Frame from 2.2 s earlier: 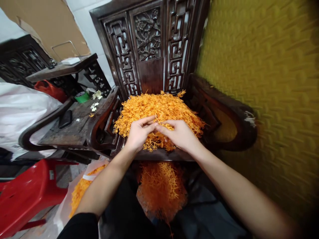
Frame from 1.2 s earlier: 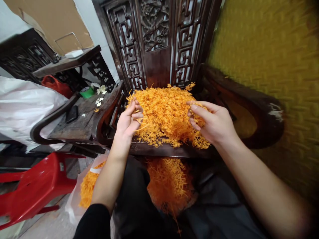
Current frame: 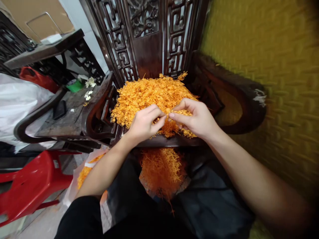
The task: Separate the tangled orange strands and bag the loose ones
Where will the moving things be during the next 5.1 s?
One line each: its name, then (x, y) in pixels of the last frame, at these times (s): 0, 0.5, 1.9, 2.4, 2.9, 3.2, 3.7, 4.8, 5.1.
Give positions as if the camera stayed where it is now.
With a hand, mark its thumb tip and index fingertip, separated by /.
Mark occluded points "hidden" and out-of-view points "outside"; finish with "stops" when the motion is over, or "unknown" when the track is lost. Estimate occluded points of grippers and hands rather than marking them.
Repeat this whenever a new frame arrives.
pile of tangled orange strands: (150, 96) (150, 96) (150, 96) (150, 96) (150, 96) (150, 96) (149, 105) (155, 101) (158, 99)
branching bunch of orange strands: hidden hidden hidden hidden hidden hidden hidden (111, 76) (59, 62)
left hand: (165, 117)/(167, 119) (162, 121)/(157, 111) (116, 178)/(108, 170) (93, 180)/(86, 171) unknown
right hand: (165, 115)/(175, 115) (166, 94)/(160, 102) unknown

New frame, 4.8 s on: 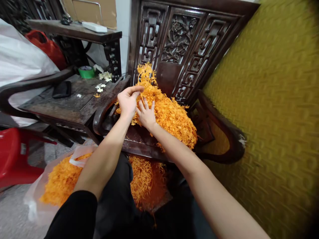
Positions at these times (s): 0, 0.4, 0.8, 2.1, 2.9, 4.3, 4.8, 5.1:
pile of tangled orange strands: (167, 116) (166, 115) (166, 116) (182, 117) stops
branching bunch of orange strands: (146, 83) (127, 59) (24, 84) (170, 133) (165, 139) (160, 134) stops
left hand: (139, 92)/(142, 88) (137, 79)/(138, 78) (81, 79)/(79, 66) (172, 127)/(171, 126) (169, 130)/(167, 136) (164, 123)/(159, 126) (151, 126)/(147, 131) (144, 123)/(141, 127)
right hand: (138, 114)/(135, 106) (148, 115)/(150, 108) (142, 118)/(144, 108) (173, 129)/(176, 117) (180, 116)/(178, 113) (176, 123)/(168, 125) (176, 133)/(182, 139) (182, 135)/(182, 138)

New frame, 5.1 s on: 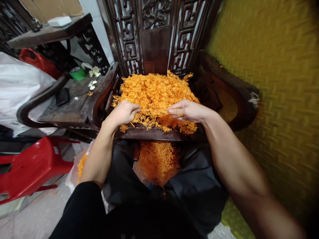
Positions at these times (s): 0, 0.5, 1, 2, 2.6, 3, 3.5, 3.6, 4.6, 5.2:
branching bunch of orange strands: (150, 116) (139, 113) (136, 111) (128, 119) (142, 111) (152, 112) (146, 110) (146, 110) (137, 100) (151, 114)
left hand: (134, 109)/(133, 114) (136, 100)/(136, 104) (137, 97)/(137, 102) (128, 106)/(128, 110) (133, 86)/(131, 95) (154, 106)/(138, 99) (152, 103)/(138, 99) (151, 103)/(138, 100) (145, 101)/(127, 99) (160, 109)/(145, 104)
right hand: (172, 112)/(175, 116) (172, 89)/(168, 92) (167, 84)/(159, 96) (175, 100)/(173, 100) (171, 90)/(171, 99) (169, 89)/(159, 99) (155, 108)/(158, 107) (158, 106)/(158, 105) (179, 100)/(175, 100) (171, 89)/(156, 109)

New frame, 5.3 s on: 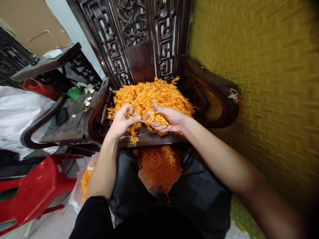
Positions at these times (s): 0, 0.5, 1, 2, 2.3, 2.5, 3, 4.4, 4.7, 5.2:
branching bunch of orange strands: (137, 123) (139, 116) (105, 108) (136, 120) (135, 118) (137, 119) (146, 121) (136, 116) (125, 118) (128, 115)
left hand: (143, 119)/(130, 114) (142, 113)/(128, 115) (117, 103)/(106, 111) (141, 114)/(134, 117) (128, 105)/(125, 109) (127, 102)/(126, 107) (145, 116)/(143, 111) (132, 106)/(123, 109) (129, 108)/(119, 110) (130, 99)/(123, 103)
right hand: (149, 103)/(146, 119) (149, 106)/(160, 110) (173, 92)/(180, 94) (160, 91)/(161, 96) (160, 95)/(165, 98) (146, 113)/(144, 113) (143, 112)/(147, 115) (143, 109)/(145, 117) (139, 116)/(144, 123) (137, 110)/(141, 116)

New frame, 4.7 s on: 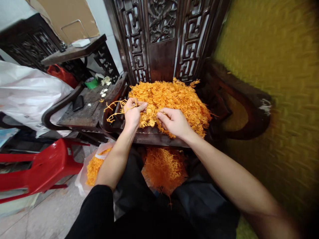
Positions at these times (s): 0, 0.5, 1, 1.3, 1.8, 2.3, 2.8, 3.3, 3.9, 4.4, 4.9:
branching bunch of orange strands: (142, 113) (146, 110) (149, 105) (152, 110) (151, 110) (157, 117) (143, 109) (139, 107) (129, 107) (126, 107) (123, 106)
left hand: (148, 103)/(137, 104) (150, 95)/(142, 98) (150, 95)/(141, 98) (160, 101)/(153, 103) (160, 106)/(155, 106) (162, 112)/(156, 107) (146, 102)/(141, 101) (150, 103)/(145, 102) (139, 102)/(137, 102) unknown
right hand: (157, 113)/(161, 121) (157, 107)/(160, 114) (180, 108)/(176, 111) (184, 103)/(178, 96) (163, 120)/(157, 111) (165, 116)/(164, 115) (173, 111)/(185, 114) (186, 94)/(185, 108) (182, 103)/(178, 110) (155, 118)/(163, 124) (162, 122)/(165, 124)

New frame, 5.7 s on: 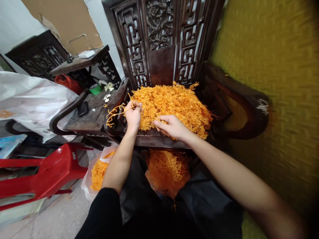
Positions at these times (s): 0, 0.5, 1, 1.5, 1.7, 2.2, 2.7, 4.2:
branching bunch of orange strands: (130, 111) (129, 110) (143, 113) (160, 118) (161, 121) (161, 120) (150, 121) (161, 117)
left hand: (142, 104)/(139, 107) (143, 101)/(136, 104) (146, 98)/(139, 97) (158, 102)/(153, 100) (160, 102)/(157, 99) (160, 118)/(158, 115) (151, 108)/(148, 108) (159, 109)/(158, 107)
right hand: (152, 122)/(159, 130) (158, 128)/(159, 133) (171, 122)/(167, 125) (164, 117)/(159, 112) (159, 113)/(160, 116) (171, 104)/(173, 110) (163, 119)/(160, 115) (161, 106)/(161, 111)

